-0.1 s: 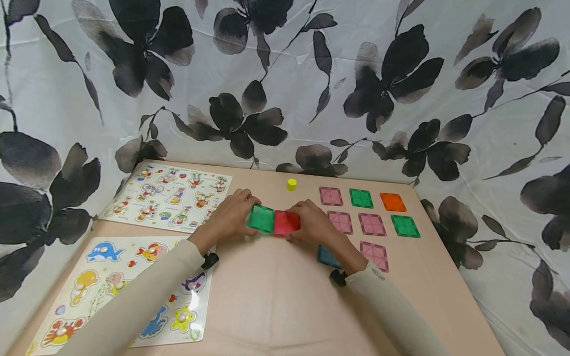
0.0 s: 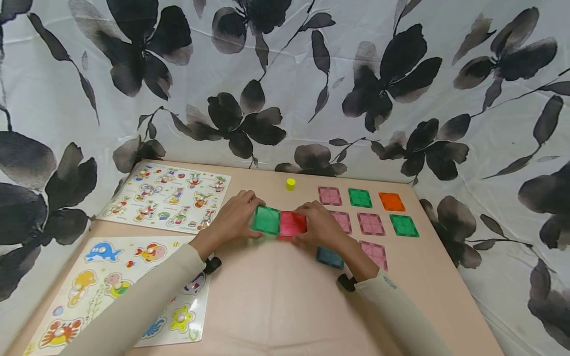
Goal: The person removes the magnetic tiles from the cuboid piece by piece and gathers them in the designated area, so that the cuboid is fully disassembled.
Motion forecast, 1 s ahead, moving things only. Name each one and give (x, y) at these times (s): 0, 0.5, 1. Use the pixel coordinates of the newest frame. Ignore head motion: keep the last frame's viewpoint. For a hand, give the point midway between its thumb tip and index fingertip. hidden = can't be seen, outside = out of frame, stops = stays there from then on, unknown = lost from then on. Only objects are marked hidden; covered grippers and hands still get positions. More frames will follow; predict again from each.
green square magnetic tile: (266, 221) (285, 226) (290, 238)
red square magnetic tile: (293, 223) (335, 231) (387, 242)
left hand: (263, 221) (281, 228) (286, 239)
right hand: (291, 228) (335, 232) (388, 245)

